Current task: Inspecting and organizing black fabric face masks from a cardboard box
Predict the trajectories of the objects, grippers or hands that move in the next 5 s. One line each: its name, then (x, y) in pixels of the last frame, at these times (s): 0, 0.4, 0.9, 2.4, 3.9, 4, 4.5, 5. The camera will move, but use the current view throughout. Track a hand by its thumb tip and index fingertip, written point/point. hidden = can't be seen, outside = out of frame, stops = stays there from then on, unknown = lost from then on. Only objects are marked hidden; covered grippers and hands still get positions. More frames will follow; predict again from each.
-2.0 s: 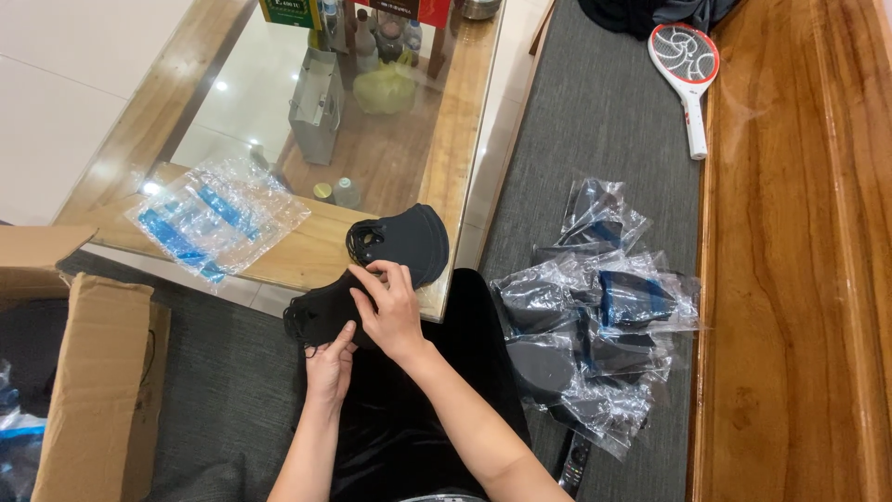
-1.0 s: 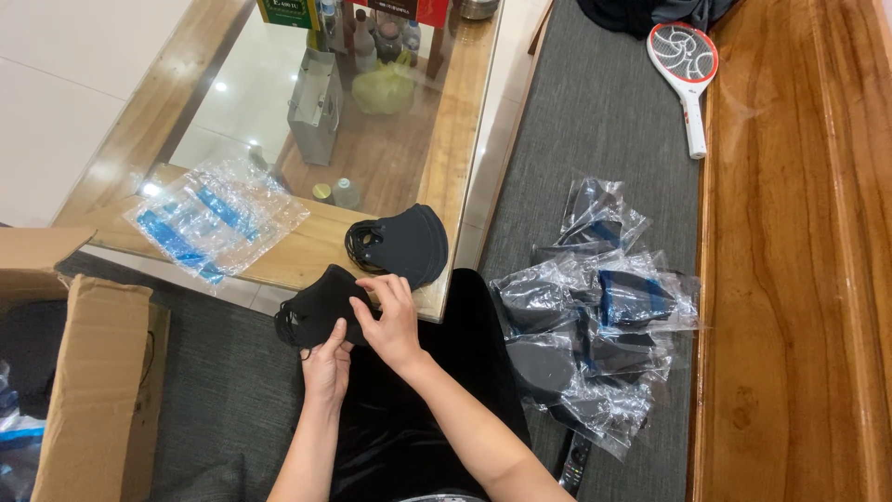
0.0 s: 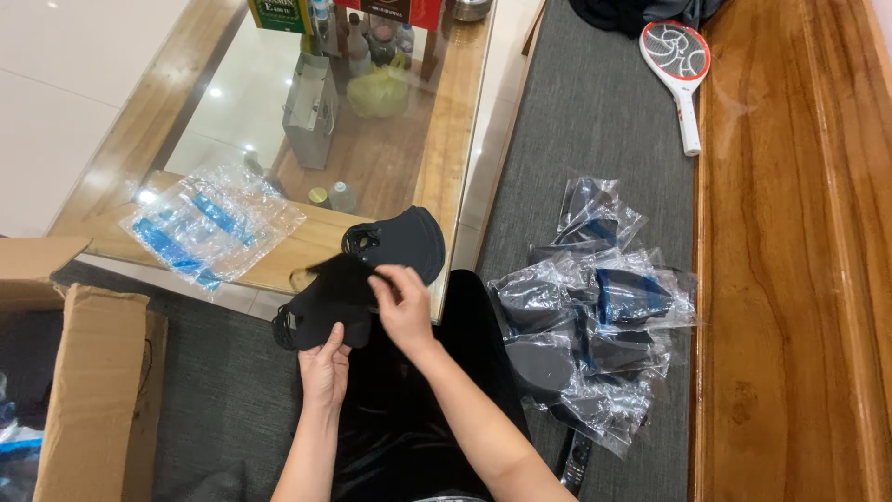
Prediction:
black fabric face mask: (343, 286) (389, 252) (392, 251) (394, 250) (399, 249) (399, 249) hidden hidden
black fabric face mask: hidden (327, 310) (327, 311) (327, 310) (326, 307) (327, 304) (388, 249) (391, 249)
right hand: (372, 278)/(375, 271) (414, 256)/(418, 249) (418, 254)/(424, 241) (418, 254)/(425, 241) (356, 311)/(360, 302) (359, 306)/(365, 302) (415, 252)/(421, 252) (417, 253)/(427, 239)

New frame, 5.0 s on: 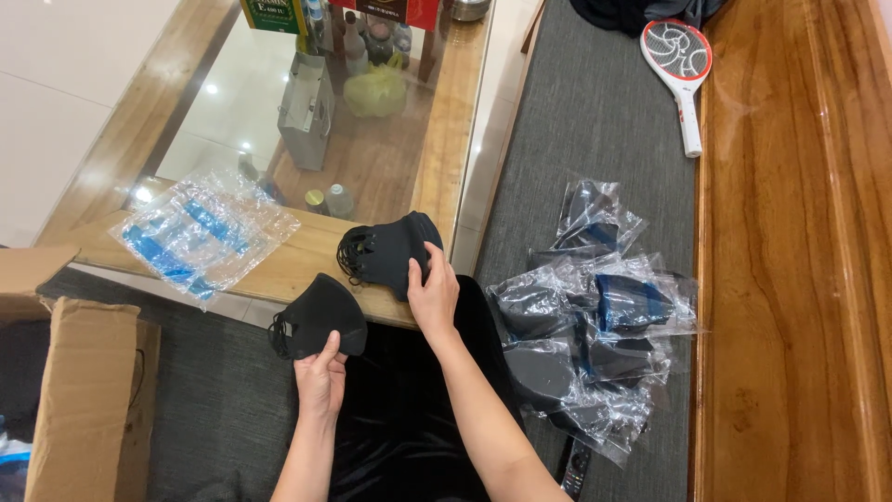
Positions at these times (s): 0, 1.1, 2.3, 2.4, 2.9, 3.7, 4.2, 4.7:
right hand: (414, 260)/(425, 246) (413, 260)/(419, 245) (344, 328)/(350, 291) (344, 329)/(349, 292) (348, 328)/(351, 295) (335, 310)/(346, 272) (334, 313)/(341, 304) (351, 313)/(347, 306)

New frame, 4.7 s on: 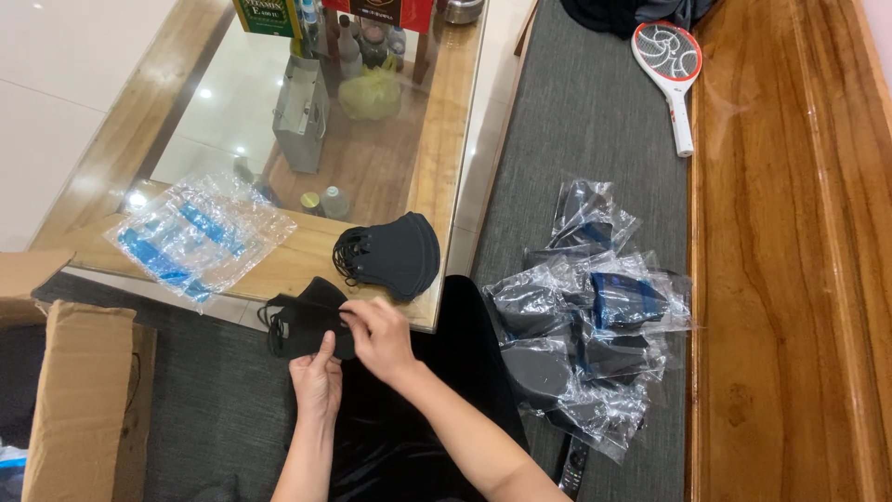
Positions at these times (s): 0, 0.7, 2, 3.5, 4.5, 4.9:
black fabric face mask: (309, 323) (387, 255) (387, 255) (388, 255) hidden hidden
black fabric face mask: hidden (317, 320) (317, 319) (309, 317) (384, 256) (386, 255)
left hand: (332, 335)/(320, 317) (329, 334)/(324, 320) (326, 334)/(324, 341) (324, 330)/(319, 366) (329, 334)/(328, 338) (330, 334)/(329, 340)
right hand: (347, 313)/(343, 307) (411, 266)/(426, 244) (409, 267)/(420, 244) (337, 328)/(337, 297) (406, 264)/(413, 268) (410, 267)/(423, 251)

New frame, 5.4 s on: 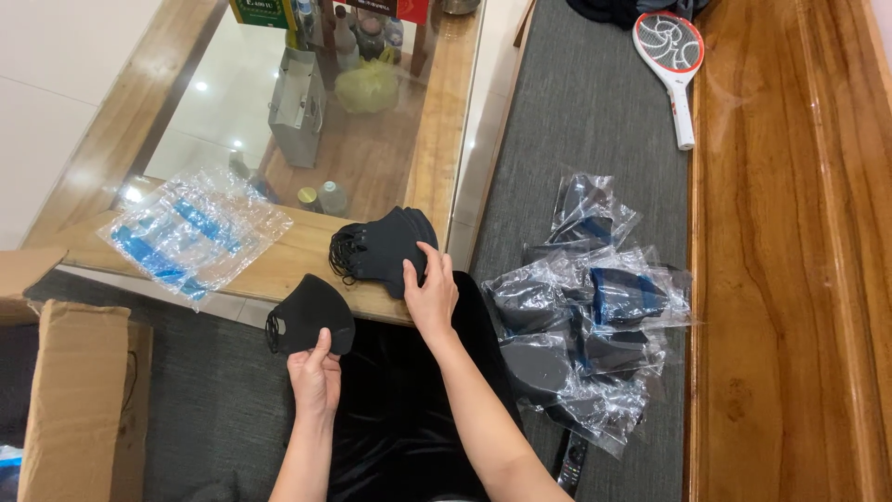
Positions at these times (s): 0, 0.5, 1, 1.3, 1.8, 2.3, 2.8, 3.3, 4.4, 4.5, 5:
black fabric face mask: (312, 315) (313, 316) (312, 315) (313, 315) (307, 324) (310, 318) (305, 320) (384, 248) stops
left hand: (326, 331)/(323, 330) (326, 331)/(326, 327) (325, 330)/(324, 328) (327, 329)/(316, 358) (338, 334)/(327, 313) (332, 331)/(331, 332) (328, 332)/(307, 368) (324, 330)/(326, 332) (324, 331)/(321, 344) stops
right hand: (408, 261)/(418, 244) (408, 262)/(418, 246) (415, 260)/(422, 244) (358, 287)/(359, 273) (328, 306)/(325, 280) (332, 316)/(337, 293) (339, 315)/(337, 306) (402, 260)/(413, 253) (407, 263)/(421, 234) stops

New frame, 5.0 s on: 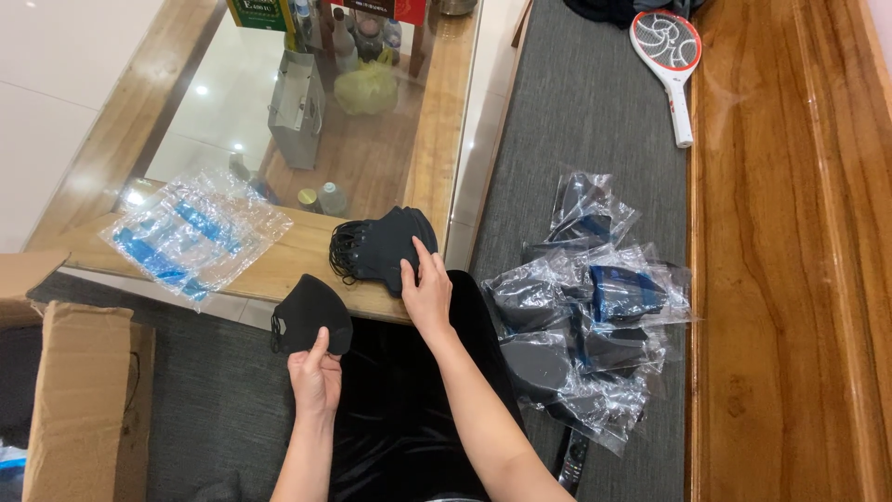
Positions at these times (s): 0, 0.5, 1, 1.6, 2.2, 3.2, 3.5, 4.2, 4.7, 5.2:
black fabric face mask: (312, 315) (312, 315) (308, 315) (306, 313) (307, 316) (354, 258) (386, 249) stops
left hand: (324, 331)/(325, 341) (322, 328)/(313, 360) (317, 327)/(313, 365) (317, 326)/(317, 364) (326, 327)/(335, 332) (327, 331)/(324, 329) (326, 330)/(330, 330) (326, 330)/(329, 326) (327, 329)/(335, 336) (327, 328)/(324, 311)
right hand: (405, 260)/(415, 236) (405, 262)/(416, 237) (337, 310)/(339, 277) (329, 319)/(331, 282) (319, 307)/(322, 297) (382, 273)/(387, 269) (410, 260)/(421, 246) stops

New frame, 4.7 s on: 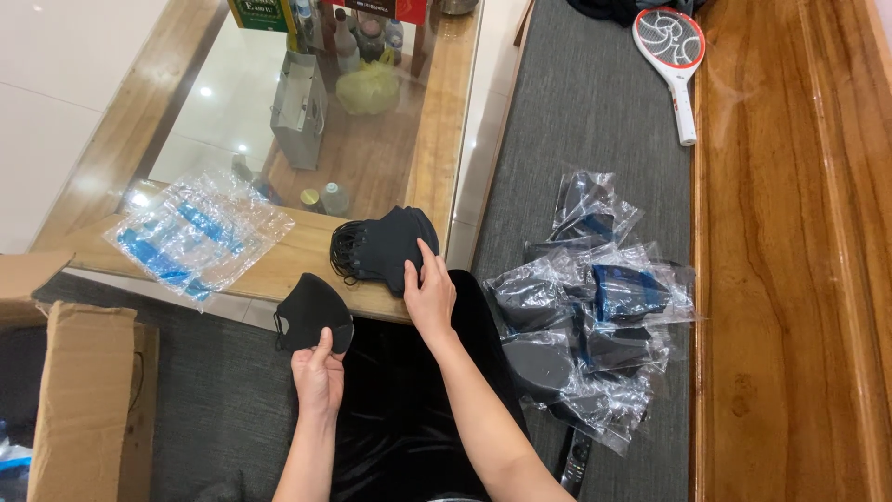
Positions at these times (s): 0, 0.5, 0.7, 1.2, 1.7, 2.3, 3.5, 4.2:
bunch of black fabric masks: (315, 314) (314, 313) (314, 313) (309, 313) (297, 320) (310, 312) (320, 305) (323, 303)
black fabric face mask: (315, 312) (314, 312) (314, 312) (311, 311) (308, 313) (325, 304) (382, 241) (384, 238)
left hand: (328, 329)/(336, 335) (327, 328)/(325, 311) (329, 327)/(333, 315) (328, 327)/(330, 334) (329, 324)/(321, 313) (347, 315)/(343, 326) (338, 315)/(334, 305) (333, 314)/(337, 311)
right hand: (410, 262)/(419, 239) (412, 262)/(421, 239) (405, 264)/(414, 242) (339, 312)/(340, 284) (328, 326)/(328, 302) (345, 314)/(347, 304) (401, 255)/(408, 232) (401, 255)/(409, 230)

